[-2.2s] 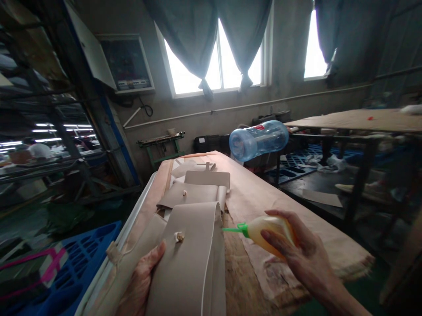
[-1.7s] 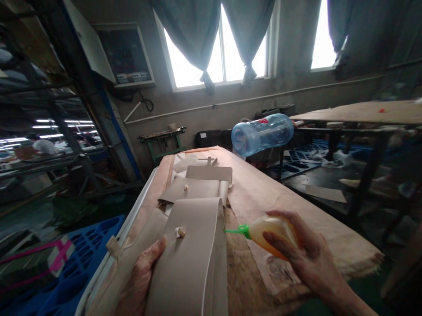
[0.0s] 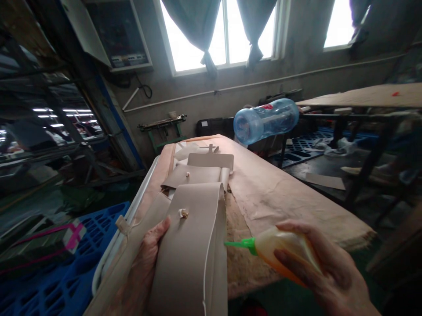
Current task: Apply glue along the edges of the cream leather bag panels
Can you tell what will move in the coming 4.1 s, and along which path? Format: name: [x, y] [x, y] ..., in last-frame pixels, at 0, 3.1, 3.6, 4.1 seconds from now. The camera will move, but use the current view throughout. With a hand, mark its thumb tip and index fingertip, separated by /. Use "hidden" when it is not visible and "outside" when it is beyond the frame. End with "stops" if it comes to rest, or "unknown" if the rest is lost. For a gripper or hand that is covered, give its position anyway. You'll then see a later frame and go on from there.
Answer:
cream leather bag panel with clasp: [188, 248] [179, 265] [178, 198] [155, 254]
left hand: [173, 220]/[183, 220] [175, 215]/[181, 212] [153, 179]/[159, 169] [143, 282]/[134, 261]

